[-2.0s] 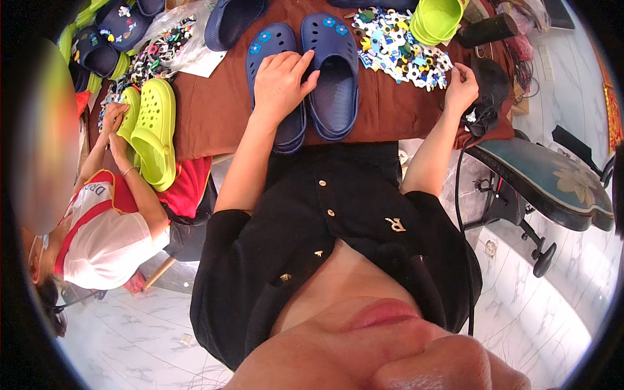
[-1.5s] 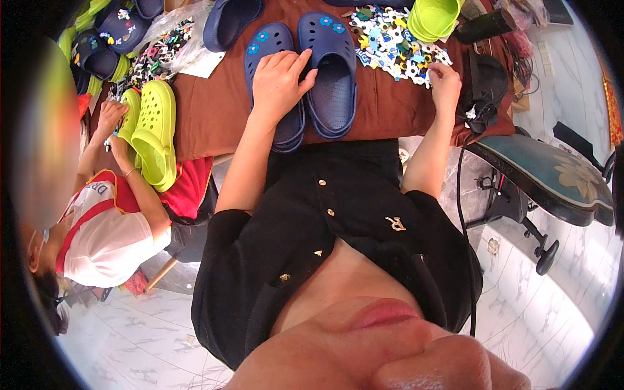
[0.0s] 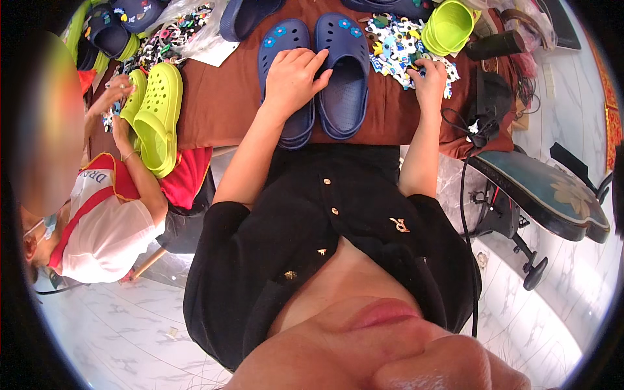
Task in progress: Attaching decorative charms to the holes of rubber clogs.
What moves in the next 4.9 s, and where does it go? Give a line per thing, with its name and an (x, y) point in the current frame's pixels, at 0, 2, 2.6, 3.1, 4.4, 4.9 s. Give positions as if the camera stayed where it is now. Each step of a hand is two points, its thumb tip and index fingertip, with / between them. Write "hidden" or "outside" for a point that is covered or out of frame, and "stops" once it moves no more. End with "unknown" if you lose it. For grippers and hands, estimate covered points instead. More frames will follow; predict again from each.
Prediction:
round yellow charm: hidden hidden hidden (366, 48) (357, 48) (353, 50)
small lime green clogs: (449, 27) (460, 32) (460, 34) stops
right hand: (413, 71)/(419, 63) (439, 54)/(436, 48) (431, 56)/(428, 52) (371, 52)/(372, 46) (379, 67)/(362, 49) (368, 61)/(357, 49)

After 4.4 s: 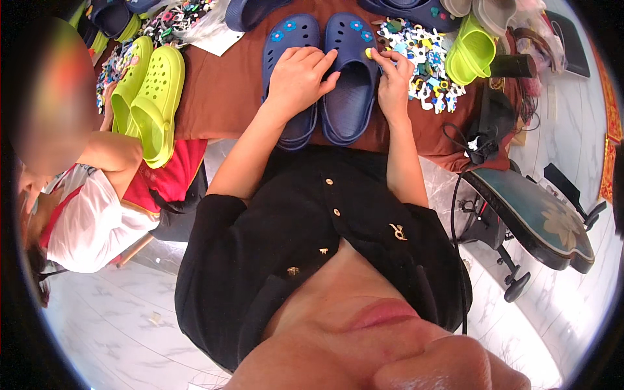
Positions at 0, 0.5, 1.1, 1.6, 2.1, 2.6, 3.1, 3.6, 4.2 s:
round yellow charm: hidden hidden hidden hidden hidden hidden hidden (368, 59) (256, 51)
left hand: (335, 74)/(336, 54) (334, 74)/(335, 54) (333, 73)/(334, 54) (334, 73)/(337, 53) (334, 72)/(336, 53) (336, 73)/(338, 55) (335, 72)/(337, 53) (343, 74)/(344, 58) (251, 53)/(255, 47)
right hand: (388, 73)/(374, 53) (378, 66)/(368, 52) (421, 83)/(422, 69) (434, 91)/(439, 84) (418, 44)/(419, 36) (435, 52)/(433, 43) (393, 58)/(384, 51) (365, 69)/(379, 58) (324, 78)/(328, 67)

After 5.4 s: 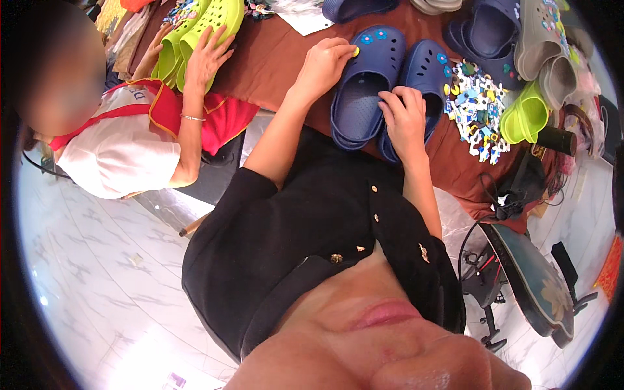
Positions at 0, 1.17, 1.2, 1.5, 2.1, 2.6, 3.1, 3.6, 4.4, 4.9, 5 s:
left hand: (355, 55)/(354, 47) (347, 56)/(356, 50) (346, 58)/(356, 51) (339, 59)/(359, 51) (341, 54)/(351, 43) (343, 54)/(352, 44) (395, 105)/(417, 94) (394, 105)/(417, 94) unknown
right hand: (382, 107)/(384, 96) (378, 108)/(379, 96) (378, 108)/(379, 96) (378, 106)/(380, 96) (380, 104)/(382, 95) (414, 112)/(418, 106) (437, 127)/(440, 123) stops

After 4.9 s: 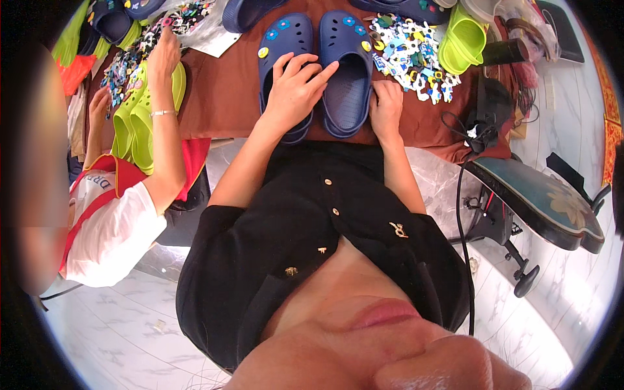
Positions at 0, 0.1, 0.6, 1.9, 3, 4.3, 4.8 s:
right hand: (375, 93)/(373, 85) (376, 93)/(374, 85) (380, 89)/(380, 81) (434, 87)/(436, 80) (420, 77)/(420, 70) (413, 78)/(415, 70) (406, 67)/(411, 63)

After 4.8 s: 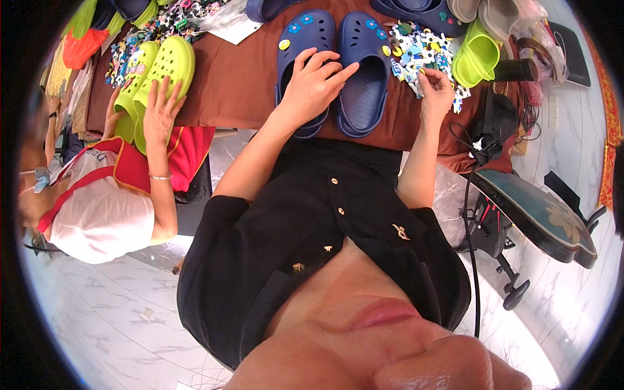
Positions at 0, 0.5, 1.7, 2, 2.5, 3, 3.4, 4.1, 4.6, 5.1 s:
small white charm: hidden hidden hidden hidden (416, 30) (357, 20) stops
left hand: (340, 84)/(359, 67) (342, 85)/(360, 69) (343, 86)/(354, 79) stops
right hand: (419, 75)/(425, 72) (437, 76)/(441, 71) (423, 42)/(420, 36) (416, 41)/(412, 33) (414, 34)/(418, 31) (364, 22)/(364, 18) (363, 24)/(365, 20) (375, 27)/(365, 24) (417, 36)/(412, 27) (439, 63)/(439, 57)

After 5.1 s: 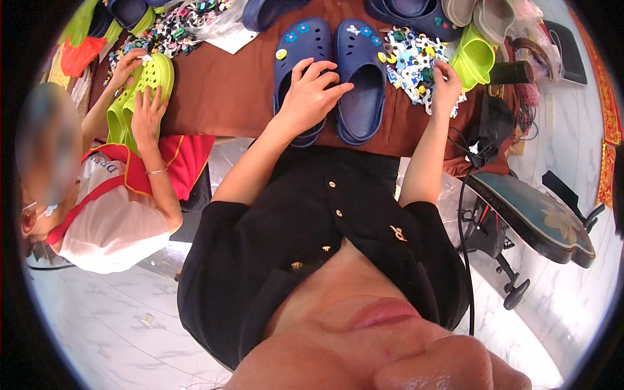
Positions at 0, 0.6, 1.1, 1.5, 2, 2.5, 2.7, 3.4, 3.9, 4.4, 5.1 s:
small white charm: hidden hidden hidden hidden hidden hidden hidden (398, 29) (325, 24) (321, 27) (317, 30)
right hand: (436, 68)/(435, 62) (394, 34)/(393, 28) (398, 37)/(401, 33) (394, 32)/(395, 26) (415, 34)/(417, 29) (422, 37)/(423, 32) (414, 41)/(411, 35) (401, 32)/(400, 29) (329, 22)/(329, 19) (325, 25)/(330, 22) (342, 33)/(322, 30)

